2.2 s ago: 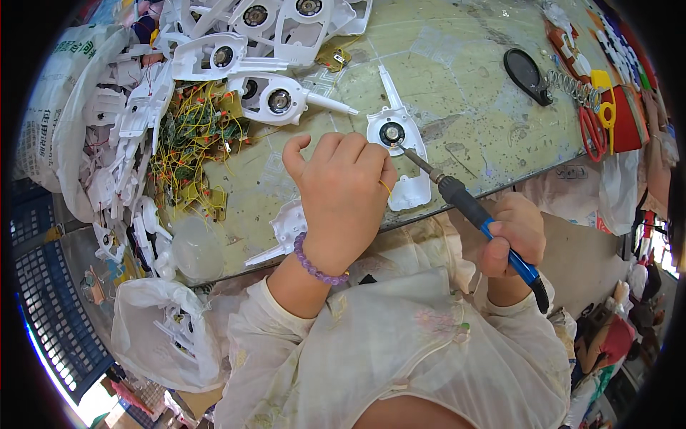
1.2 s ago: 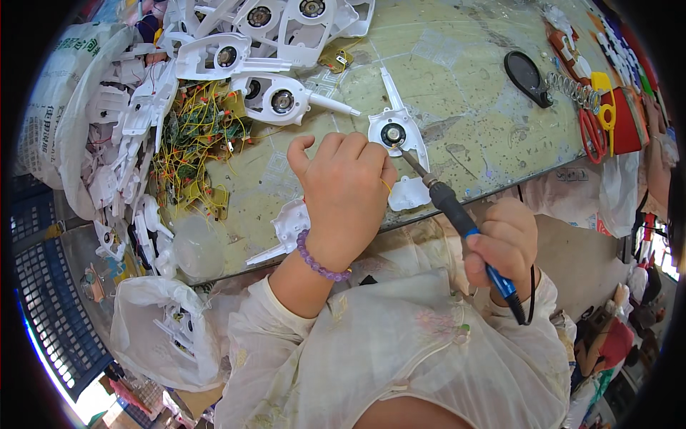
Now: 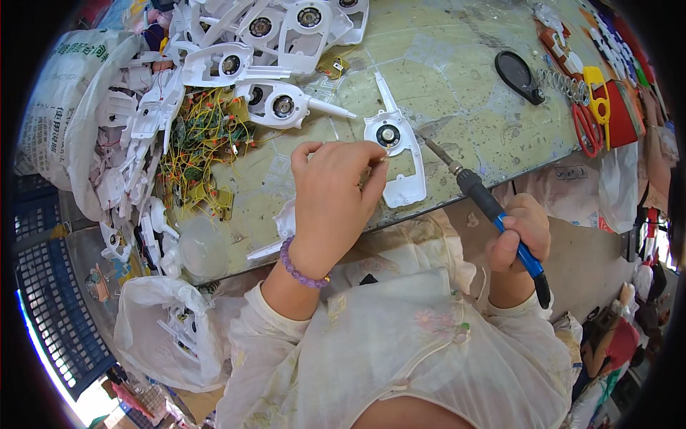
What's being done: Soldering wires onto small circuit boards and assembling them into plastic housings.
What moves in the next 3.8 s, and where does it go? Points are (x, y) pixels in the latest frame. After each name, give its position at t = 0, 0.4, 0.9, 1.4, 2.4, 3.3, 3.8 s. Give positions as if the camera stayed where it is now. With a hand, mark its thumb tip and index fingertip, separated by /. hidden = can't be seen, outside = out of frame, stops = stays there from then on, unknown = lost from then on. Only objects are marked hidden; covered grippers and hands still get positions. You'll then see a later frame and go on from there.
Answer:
blue and black soldering iron: (491, 209) (487, 207) (473, 208) (467, 206) (465, 209) (604, 113) (581, 96)
left hand: (384, 169)/(383, 164) (380, 160)/(380, 160) (379, 163)/(378, 165) (380, 163)/(375, 168) (379, 162)/(373, 167) (362, 184)/(361, 164) (303, 193)/(312, 174)
right hand: (498, 232)/(508, 219) (495, 228)/(504, 218) (479, 233)/(485, 219) (474, 231)/(481, 217) (466, 235)/(477, 220) (628, 119)/(620, 116) (428, 152)/(441, 141)

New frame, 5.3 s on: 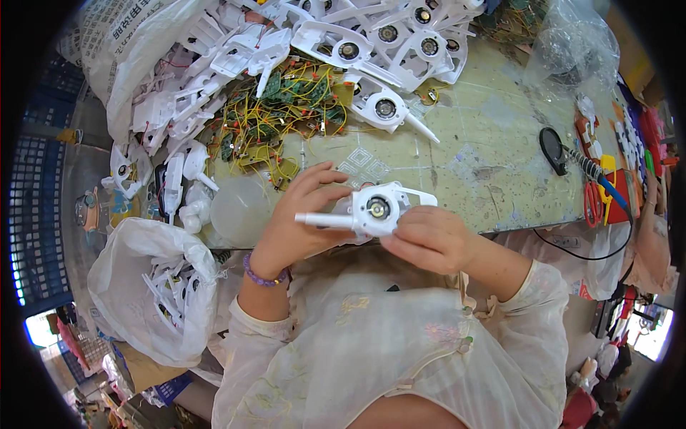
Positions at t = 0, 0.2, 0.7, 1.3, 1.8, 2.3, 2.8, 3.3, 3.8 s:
white front housing with speaker: (386, 208) (376, 208) (386, 223) (336, 203) (139, 261) hidden hidden hidden hidden
white back housing shell: (349, 227) (341, 220) (386, 234) (349, 209) (143, 267) hidden hidden hidden hidden
left hand: (348, 229)/(349, 192) (297, 194)/(301, 166) (371, 242)/(396, 186) (350, 234)/(317, 174) (155, 281)/(129, 257) (157, 288)/(157, 300) (157, 149)/(159, 136) (153, 104)/(148, 87) (346, 154)/(331, 147)
right hand: (398, 246)/(389, 238) (396, 245)/(382, 238) (401, 241)/(398, 238) (367, 220)/(362, 168) (371, 244)/(358, 195) (375, 250)/(358, 228) (375, 250)/(362, 235) (370, 259)/(360, 247) (426, 130)/(425, 123)

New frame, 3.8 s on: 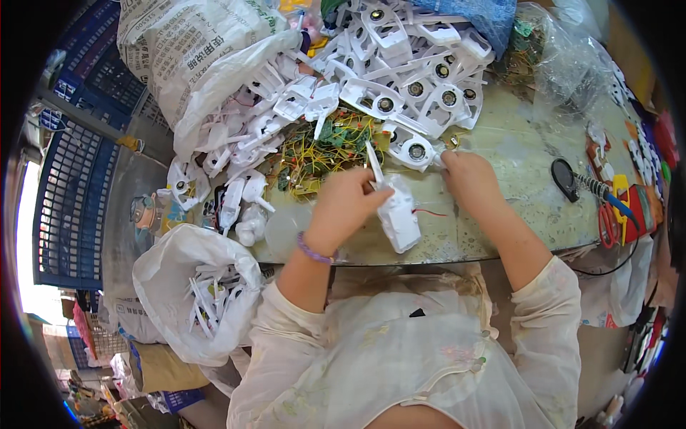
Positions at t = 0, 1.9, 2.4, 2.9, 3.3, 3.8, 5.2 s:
white back housing shell with red wire: (397, 212) (415, 235) stops
white front housing with speaker: (411, 148) (493, 197) stops
green circuit board with yellow wires: hidden (425, 170) (470, 182) (471, 169) (452, 203) (447, 213) (447, 208)
left hand: (384, 189)/(372, 183) (411, 183)/(414, 171) (430, 205)/(425, 190) (445, 199)/(440, 178) (432, 216)/(433, 211) (427, 215)/(425, 212) (419, 230)/(421, 226)
right hand: (451, 170)/(450, 165) (444, 180)/(443, 168) (478, 175)/(474, 158) (473, 183)/(479, 169) (461, 195)/(462, 188) (442, 216)/(442, 202) (554, 203)/(565, 205)

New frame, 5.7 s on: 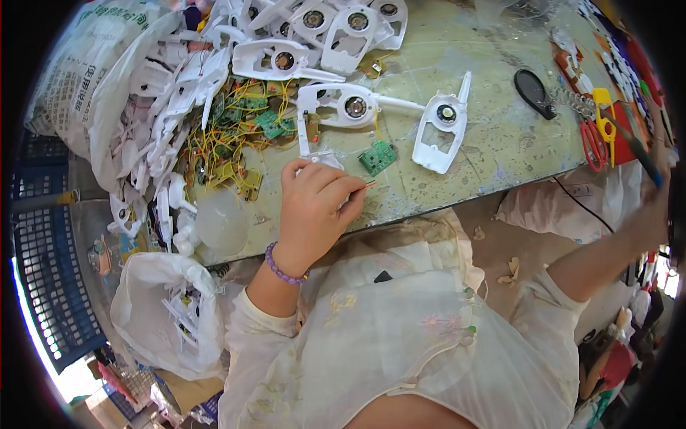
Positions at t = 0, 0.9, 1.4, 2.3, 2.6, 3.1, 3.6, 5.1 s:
blue and black soldering iron: (635, 145) (438, 223) (430, 219) (425, 219) (426, 219) (428, 219) (443, 214) (439, 210)
right hand: (660, 173)/(658, 165) (450, 259)/(456, 244) (440, 263)/(449, 246) (436, 261)/(446, 244) (438, 258)/(446, 243) (444, 260)/(451, 246) (456, 253)/(467, 238) (449, 247)/(459, 233)

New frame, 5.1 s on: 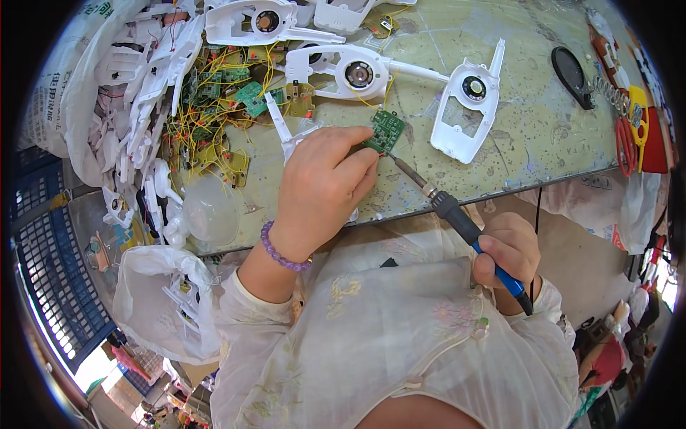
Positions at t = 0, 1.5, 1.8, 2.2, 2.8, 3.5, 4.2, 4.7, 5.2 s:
blue and black soldering iron: (466, 227) (655, 204) hidden (649, 124) (643, 130) stops
white front housing with speaker: (467, 108) (467, 108) (467, 108) (467, 108) (404, 166) (435, 124) (377, 142) stops
green circuit board with yellow wires: (384, 131) (389, 127) (384, 126) (370, 138) (268, 156) (288, 161) (312, 171) (304, 170) hidden
left hand: (369, 166)/(368, 155) (378, 154)/(374, 139) (389, 141)/(372, 99) (377, 151)/(363, 112) (269, 178)/(251, 129) (290, 185)/(274, 129) (313, 196)/(312, 147) (308, 193)/(281, 134) (315, 152)/(319, 134)
right hand: (467, 250)/(481, 240) (654, 245)/(645, 235) unknown

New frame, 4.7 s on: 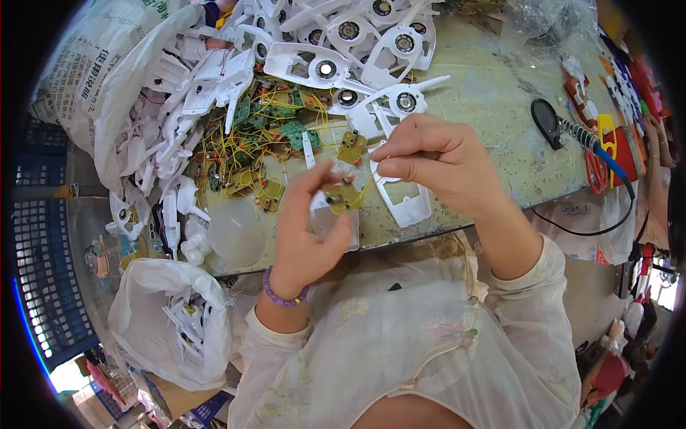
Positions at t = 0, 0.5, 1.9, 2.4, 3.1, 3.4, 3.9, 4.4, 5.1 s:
blue and black soldering iron: (593, 145) (593, 145) (485, 229) (468, 221) (461, 221) (462, 220) (477, 221) (487, 217) (475, 218)
left hand: (342, 217)/(328, 165) (358, 180)/(362, 167) (379, 191)/(384, 186) (380, 194)/(386, 189) (380, 192)/(383, 190) (380, 192)/(382, 189) (378, 191)/(381, 188) (371, 187)/(381, 174) (382, 186)/(380, 189)
right hand: (382, 165)/(374, 153) (357, 191)/(349, 171) (493, 266)/(500, 242) (472, 251)/(480, 234) (466, 248)/(474, 235) (466, 248)/(474, 234) (492, 260)/(496, 235) (494, 248)/(504, 229) (489, 250)/(494, 230)

